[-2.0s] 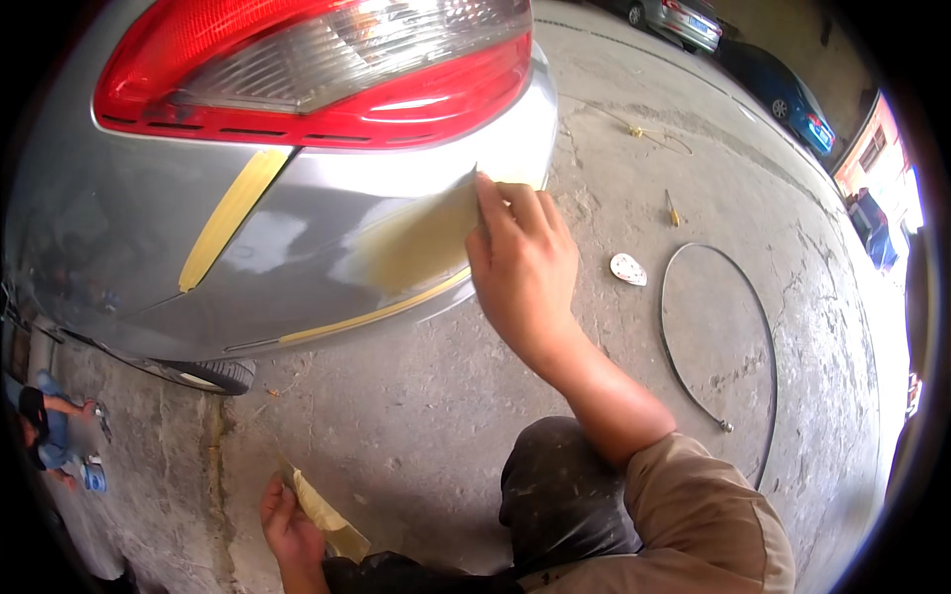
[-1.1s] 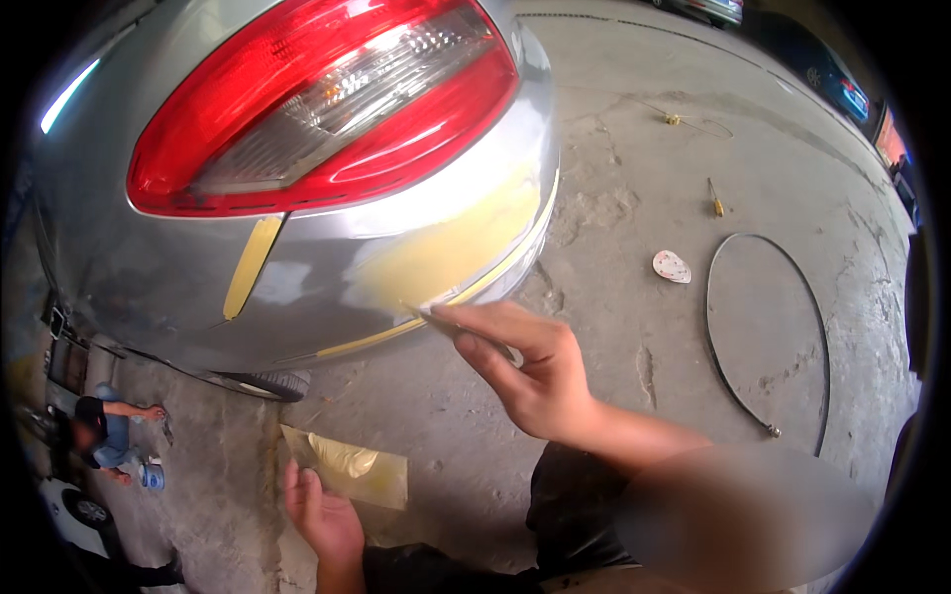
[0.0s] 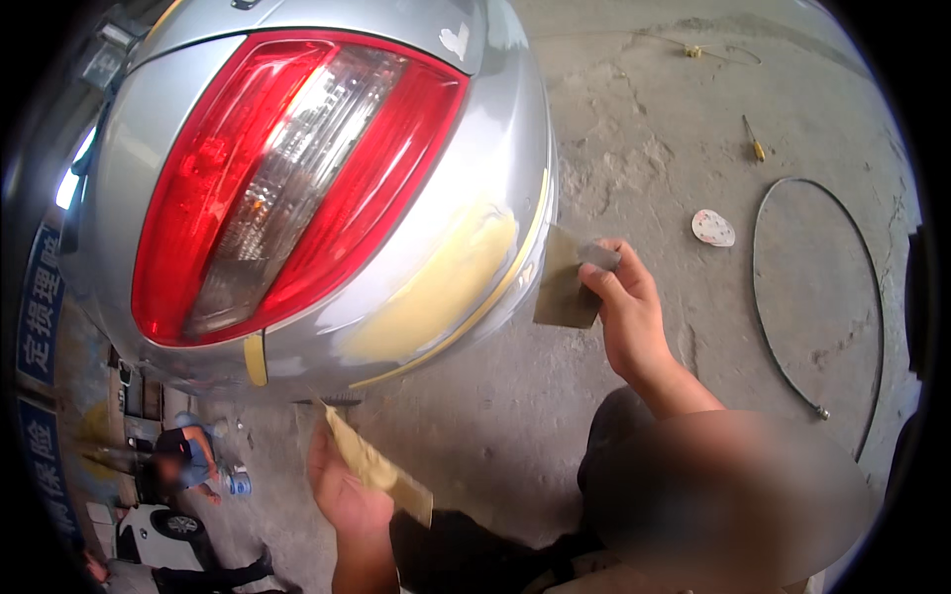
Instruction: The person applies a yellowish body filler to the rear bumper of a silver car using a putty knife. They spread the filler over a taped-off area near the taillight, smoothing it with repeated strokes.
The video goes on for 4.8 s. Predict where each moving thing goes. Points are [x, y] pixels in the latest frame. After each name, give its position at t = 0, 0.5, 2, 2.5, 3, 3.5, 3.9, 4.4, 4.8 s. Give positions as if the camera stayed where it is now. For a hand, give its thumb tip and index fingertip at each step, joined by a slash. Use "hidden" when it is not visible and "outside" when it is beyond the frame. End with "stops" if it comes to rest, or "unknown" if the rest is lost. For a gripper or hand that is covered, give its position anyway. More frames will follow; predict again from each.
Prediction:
wide metal putty blade loaded with yellow filler: [376, 468] [319, 425] [291, 435] [296, 439] [297, 441] [287, 446] [285, 453] [291, 450] [307, 444]
small metal putty scraper: [569, 279] [463, 361] [539, 243] [514, 235] [502, 251] [470, 302] [437, 331] [401, 366] [439, 404]
left hand: [330, 448]/[328, 410] [282, 468]/[261, 442] [269, 474]/[248, 454] [273, 475]/[254, 456] [272, 474]/[254, 455] [265, 478]/[249, 460] [266, 482]/[249, 464] [277, 481]/[254, 465] [279, 473]/[267, 452]
right hand: [594, 264]/[586, 250] [480, 384]/[446, 348] [551, 270]/[549, 240] [526, 258]/[524, 232] [499, 284]/[510, 253] [467, 328]/[472, 295] [432, 356]/[437, 325] [391, 377]/[388, 357] [453, 414]/[439, 396]

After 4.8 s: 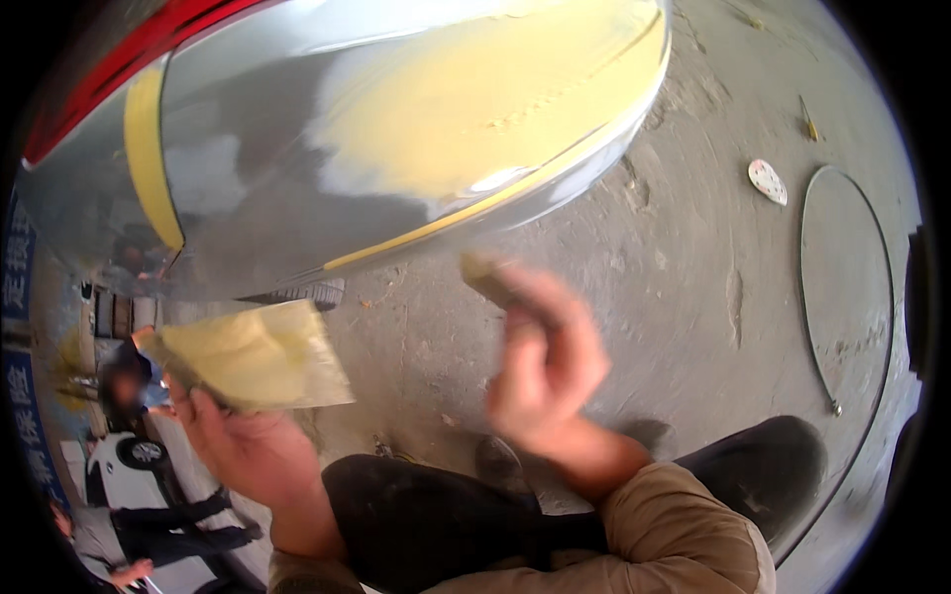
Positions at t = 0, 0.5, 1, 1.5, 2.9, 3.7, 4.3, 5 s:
wide metal putty blade loaded with yellow filler: [250, 358] [360, 355] [449, 451] [309, 330] [261, 336] [235, 373] [240, 375] [263, 362]
small metal putty scraper: [502, 288] [407, 355] [513, 402] [522, 281] [663, 31] [500, 161] [427, 228] [643, 233]
left hand: [201, 408]/[185, 370] [304, 379]/[284, 324] [350, 395]/[365, 335] [252, 401]/[205, 366] [215, 408]/[196, 375] [197, 423]/[177, 402] [194, 433]/[173, 413] [231, 395]/[221, 337]
right hand: [523, 311]/[510, 271] [483, 438]/[430, 387] [487, 357]/[466, 358] [540, 322]/[544, 285] [681, 65]/[669, 24] [489, 195]/[493, 132] [400, 246]/[382, 208] [705, 269]/[691, 209]

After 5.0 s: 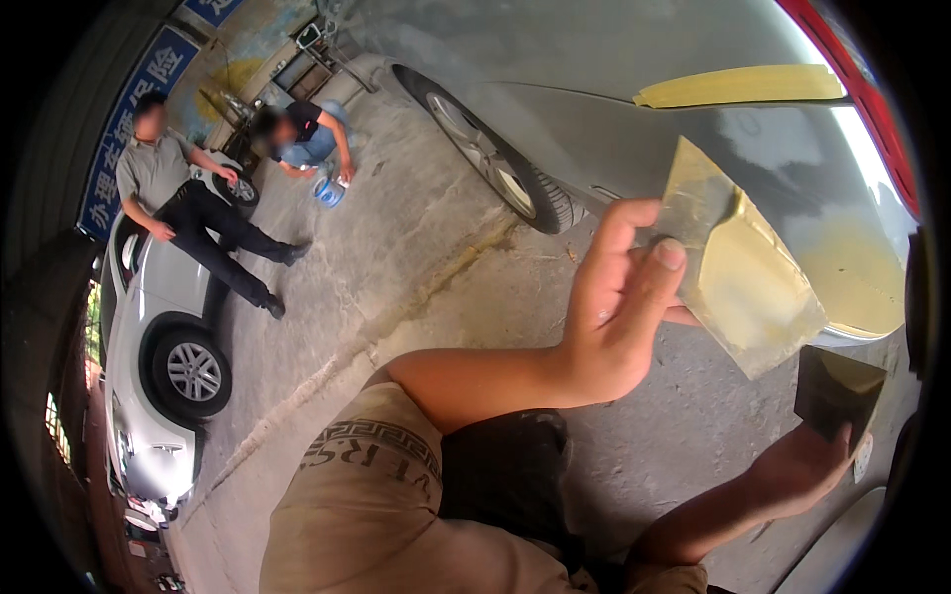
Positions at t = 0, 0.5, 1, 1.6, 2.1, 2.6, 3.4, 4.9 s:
wide metal putty blade loaded with yellow filler: [736, 264] [773, 293] [784, 299] [696, 312] [696, 364] [722, 249] [618, 186] [605, 204]
small metal putty scraper: [837, 394] [854, 398] [857, 407] [787, 345] [768, 394] [816, 374] [855, 382] [859, 348]
left hand: [675, 249]/[678, 201] [720, 270]/[725, 226] [711, 271]/[715, 220] [659, 274]/[666, 211] [704, 308]/[740, 284] [676, 270]/[650, 198] [571, 211]/[535, 151] [556, 215]/[538, 170]
right hand: [846, 440]/[859, 404] [873, 435]/[884, 392] [866, 457]/[881, 408] [775, 416]/[790, 368] [794, 367]/[779, 352] [809, 393]/[828, 379] [844, 387]/[860, 379] [838, 362]/[865, 357]

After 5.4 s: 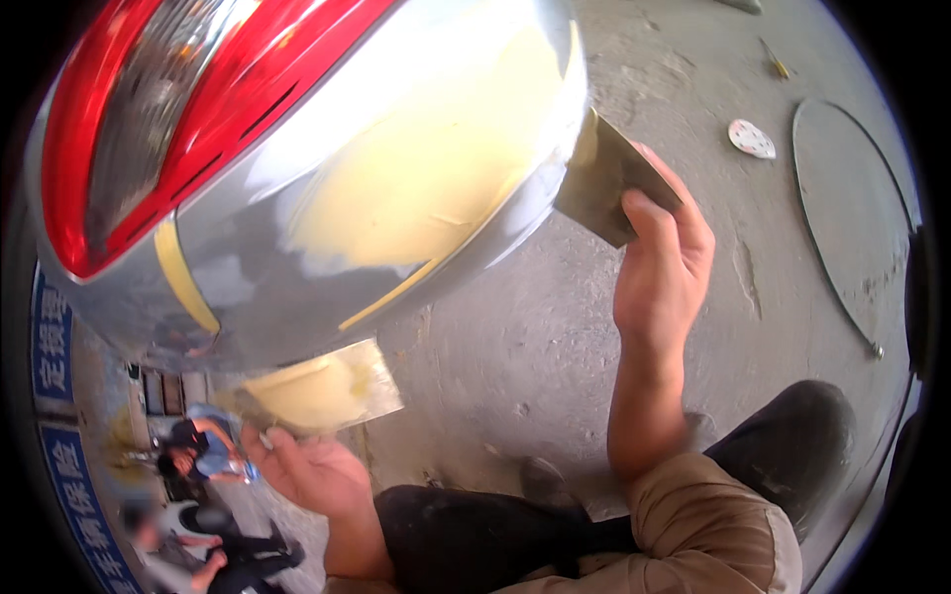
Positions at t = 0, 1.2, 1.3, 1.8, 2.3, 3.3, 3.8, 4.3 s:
wide metal putty blade loaded with yellow filler: [315, 391] [466, 459] [439, 458] [401, 436] [335, 431] [305, 415] [208, 246] outside
small metal putty scraper: [611, 180] hidden hidden [460, 425] [469, 428] [484, 432] [661, 371] [690, 62]
left hand: [269, 441]/[249, 409] [398, 415]/[423, 384] [377, 415]/[401, 384] [350, 403]/[370, 373] [309, 402]/[326, 386] [267, 393]/[287, 364] [166, 351]/[168, 317] unknown
right hand: [638, 202]/[625, 152] [514, 337]/[492, 331] [501, 352]/[473, 339] [452, 381]/[437, 366] [413, 397]/[409, 387] [452, 410]/[444, 406] [639, 369]/[623, 381] [653, 18]/[627, 40]

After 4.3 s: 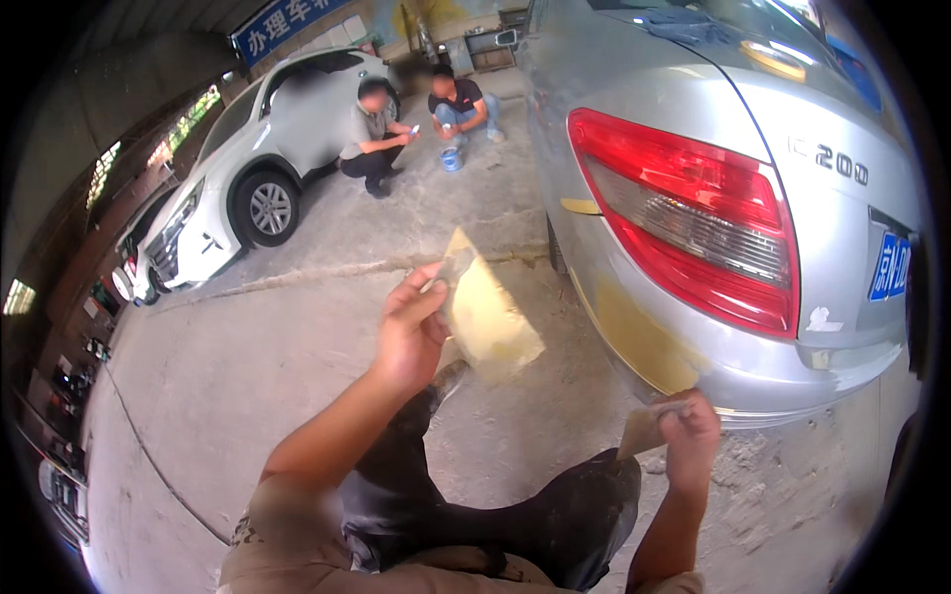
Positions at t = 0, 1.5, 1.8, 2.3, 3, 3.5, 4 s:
wide metal putty blade loaded with yellow filler: [487, 309] [485, 355] [489, 356] [493, 356] [496, 360] [502, 360] [504, 363]
small metal putty scraper: [648, 429] [741, 246] [742, 252] [738, 252] stops
left hand: [441, 284]/[451, 264] [455, 332]/[466, 323] [458, 332]/[471, 322] [462, 333]/[473, 323] [466, 335]/[478, 327] [471, 336]/[482, 326] [474, 336]/[486, 326]
right hand: [662, 414]/[663, 408] [740, 180]/[735, 204] [739, 183]/[731, 200] [733, 184]/[736, 216] [734, 187]/[738, 211] [734, 192]/[733, 210] [729, 197]/[728, 212]

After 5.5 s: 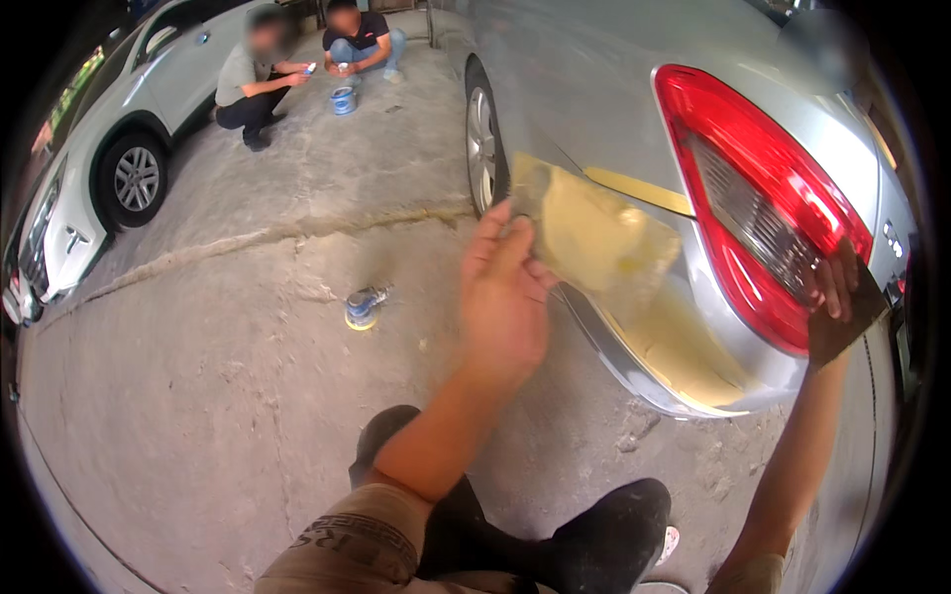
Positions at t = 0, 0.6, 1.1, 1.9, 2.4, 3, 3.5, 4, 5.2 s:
wide metal putty blade loaded with yellow filler: [591, 236] [553, 257] [589, 276] [614, 289] [610, 279] [731, 349] [606, 365] [600, 377] [748, 452]
small metal putty scraper: [847, 309] [846, 344] [843, 347] [844, 342] [853, 310] [797, 435] [704, 468] [687, 480] hidden
left hand: [516, 228]/[515, 203] [506, 255]/[507, 232] [540, 268]/[542, 247] [564, 276]/[566, 253] [559, 278]/[550, 254] [720, 405]/[700, 370] [569, 397]/[551, 372] [558, 396]/[543, 374] [691, 488]/[704, 455]
right hand: [853, 255]/[838, 254] [868, 283]/[857, 259] [867, 283]/[856, 267] [867, 278]/[855, 273] [869, 255]/[854, 267] [818, 415]/[803, 404] [724, 450]/[723, 441] [711, 471]/[718, 461] [778, 448]/[775, 432]

